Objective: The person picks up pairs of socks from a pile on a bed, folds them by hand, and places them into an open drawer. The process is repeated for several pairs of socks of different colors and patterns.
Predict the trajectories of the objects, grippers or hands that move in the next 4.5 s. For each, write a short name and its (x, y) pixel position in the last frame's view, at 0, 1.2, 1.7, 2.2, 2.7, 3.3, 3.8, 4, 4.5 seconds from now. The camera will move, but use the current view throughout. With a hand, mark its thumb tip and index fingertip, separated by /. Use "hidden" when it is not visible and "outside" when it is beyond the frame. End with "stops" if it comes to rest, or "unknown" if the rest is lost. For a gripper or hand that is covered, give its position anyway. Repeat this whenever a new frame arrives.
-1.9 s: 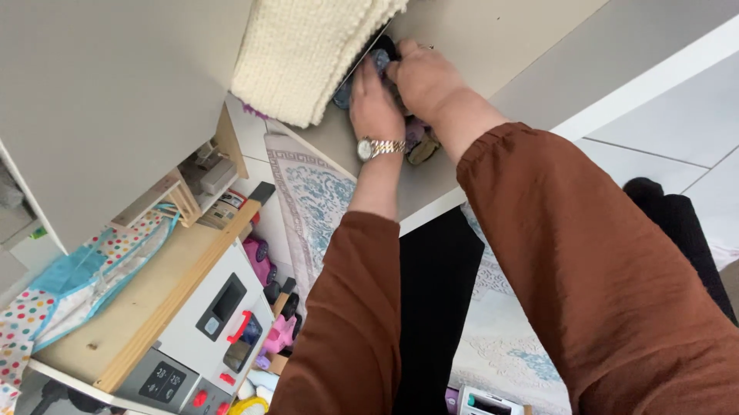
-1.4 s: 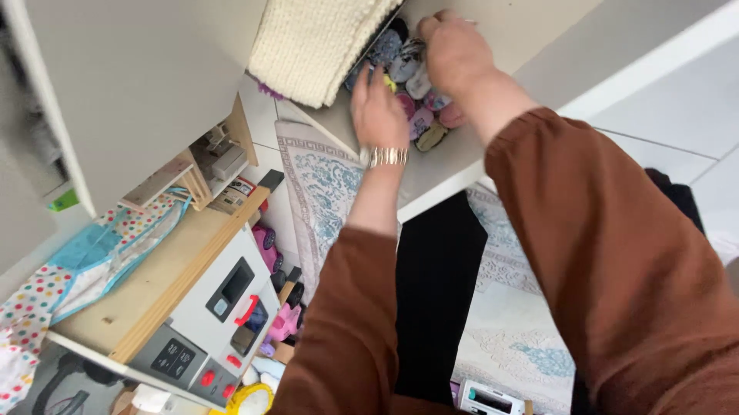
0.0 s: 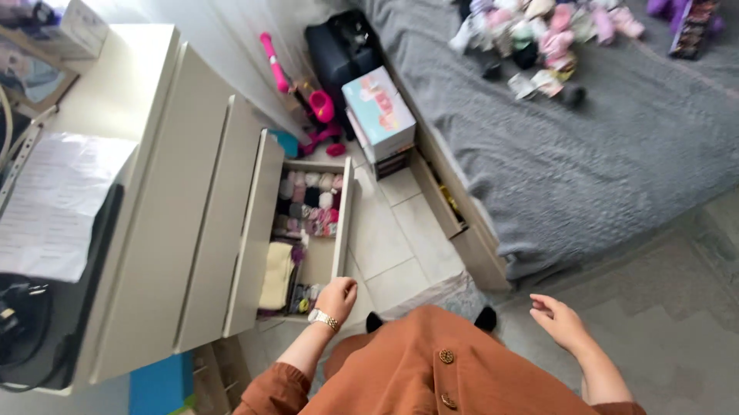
light grey frilled sock: (462, 38) (462, 38) (449, 65) (519, 81) (642, 115) (639, 158) (659, 148) (674, 137) (671, 150)
light grey frilled sock: (462, 38) (462, 38) (449, 64) (520, 79) (646, 113) (643, 154) (640, 147) (604, 139) (593, 133)
left hand: (355, 287)/(354, 285) (469, 56)/(462, 61) (448, 68)/(440, 69) (509, 98)/(505, 85) (607, 146)/(614, 132) (604, 140)/(610, 143) (626, 154)/(620, 144) (588, 141)/(585, 135) (546, 159)/(534, 151)
right hand: (531, 310)/(530, 294) (560, 207)/(573, 190) (561, 211)/(574, 198) (564, 212)/(575, 200) (646, 134)/(656, 121) (666, 151)/(663, 138) (663, 133)/(656, 126) (704, 124)/(697, 116) (700, 143)/(686, 136)

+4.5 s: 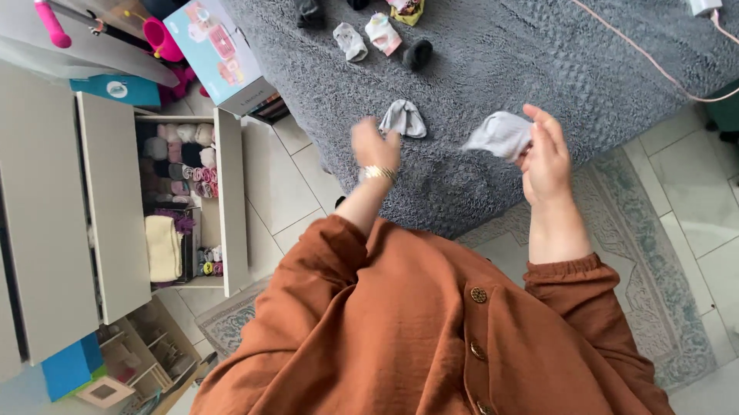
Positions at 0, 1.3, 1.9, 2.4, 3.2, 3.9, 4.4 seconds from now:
light grey frilled sock: (500, 136) (467, 166) (469, 164) (480, 179) (467, 137) (458, 176) (449, 172)
left hand: (394, 131)/(379, 121) (453, 150)/(451, 136) (453, 161)/(446, 149) (457, 182)/(476, 159) (408, 129)/(404, 103) (436, 161)/(422, 158) (438, 160)/(433, 152)
right hand: (538, 123)/(527, 109) (485, 165)/(479, 142) (482, 167)/(482, 143) (492, 161)/(475, 118) (542, 134)/(543, 112) (473, 186)/(473, 145) (471, 156)/(479, 152)

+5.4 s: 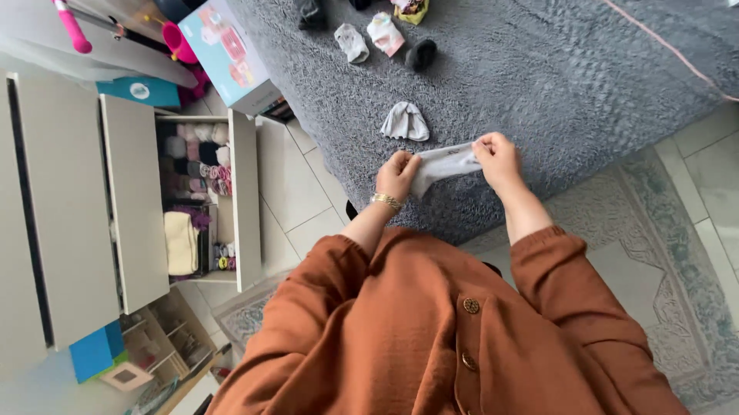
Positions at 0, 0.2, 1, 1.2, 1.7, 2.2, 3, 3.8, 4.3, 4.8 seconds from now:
light grey frilled sock: (405, 122) (405, 122) (431, 99) (440, 109) (455, 139) (452, 154) (466, 182) (490, 152) (489, 161) (451, 187)
left hand: (421, 158)/(416, 165) (415, 155)/(405, 160) (397, 121)/(397, 115) (392, 116)/(394, 124) (442, 151)/(445, 142) (431, 140)/(424, 125) (446, 155)/(449, 148) (437, 132)/(451, 119) (418, 121)/(419, 112) (444, 139)/(438, 102)
right hand: (474, 142)/(475, 143) (466, 141)/(471, 142) (454, 114)/(453, 106) (485, 115)/(488, 102) (460, 141)/(462, 137) (447, 165)/(448, 142) (473, 176)/(461, 137) (531, 141)/(528, 142) (559, 139)/(556, 137) (461, 162)/(475, 155)

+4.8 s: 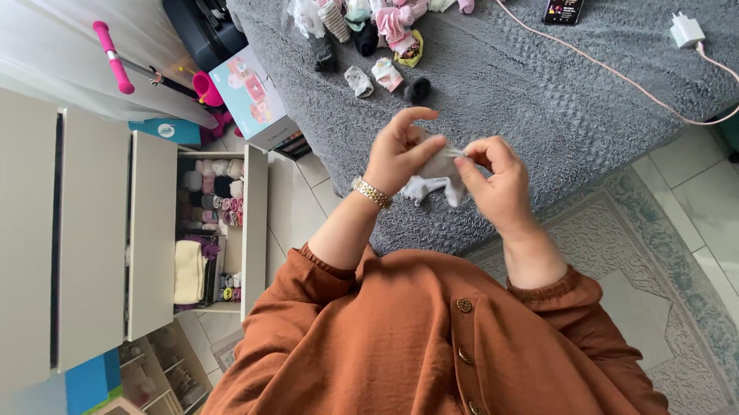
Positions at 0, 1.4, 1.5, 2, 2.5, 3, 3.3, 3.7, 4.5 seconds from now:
light grey frilled sock: (442, 164) (444, 148) (449, 154) (447, 178) (470, 169) (462, 190) (458, 172) (461, 182) (454, 179)
left hand: (439, 143)/(434, 114) (412, 126)/(403, 119) (418, 143)/(413, 113) (435, 171)/(429, 163) (463, 168)/(470, 162) (462, 165)/(467, 169) (447, 153)/(450, 150) (466, 148)/(464, 146) (435, 177)/(426, 176)
right hand: (455, 162)/(466, 156) (484, 149)/(488, 147) (495, 141)/(493, 138) (487, 157)/(489, 153) (473, 164)/(489, 155) (483, 164)/(480, 156) (487, 168)/(487, 168) (473, 160)/(484, 154) (483, 168)/(487, 165)

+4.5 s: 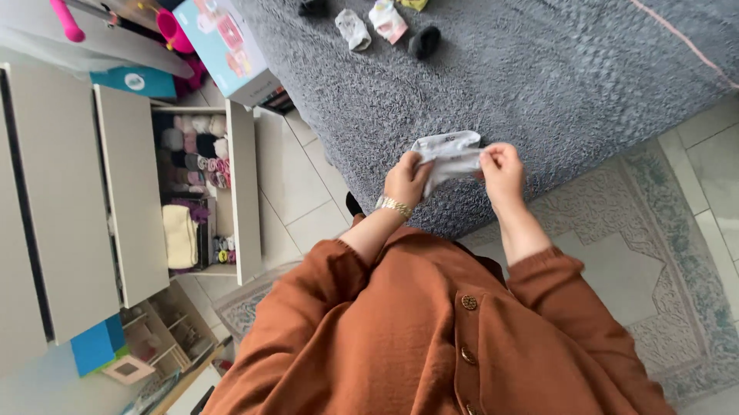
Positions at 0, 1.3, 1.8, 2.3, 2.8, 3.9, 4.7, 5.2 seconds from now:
light grey frilled sock: (448, 143) (420, 126) (419, 142) (419, 146) (415, 149) (415, 150) (416, 147) (418, 144)
light grey frilled sock: (450, 166) (421, 128) (421, 144) (420, 147) (416, 149) (416, 150) (417, 148) (419, 145)
left hand: (429, 165)/(420, 163) (406, 107)/(407, 98) (417, 191)/(425, 170) (415, 182)/(413, 177) (413, 175)/(414, 172) (417, 174)/(416, 176) (410, 169)/(412, 168) (416, 170)/(413, 166)
right hand: (482, 154)/(487, 151) (430, 167)/(424, 162) (434, 189)/(429, 182) (426, 173)/(428, 170) (426, 181)/(432, 170) (419, 182)/(415, 175) (420, 166)/(423, 163) (421, 167)/(421, 158)

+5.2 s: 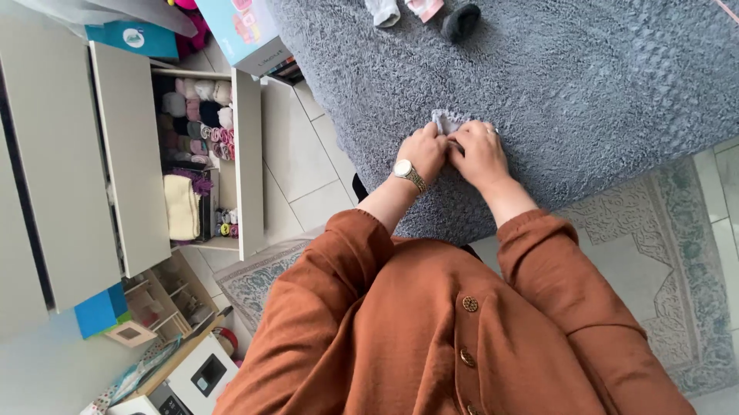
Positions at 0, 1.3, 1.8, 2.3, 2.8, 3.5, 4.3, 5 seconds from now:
light grey frilled sock: (449, 124) (451, 109) (449, 111) (439, 116) (425, 123) (416, 142) (312, 196) (151, 371)
light grey frilled sock: (449, 124) (451, 109) (449, 111) (439, 116) (425, 123) (416, 142) (312, 196) (151, 371)
left hand: (441, 152)/(439, 147) (456, 123)/(443, 108) (448, 129)/(435, 105) (428, 120)/(421, 111) (408, 102)/(415, 106) (403, 111)/(418, 115) (295, 188)/(299, 177) (163, 379)/(132, 371)
right hand: (449, 150)/(451, 141) (469, 107)/(468, 117) (451, 119)/(463, 116) (440, 125)/(458, 124) (443, 121)/(444, 116) (430, 122)/(426, 119) (327, 200)/(316, 189) (168, 369)/(131, 363)

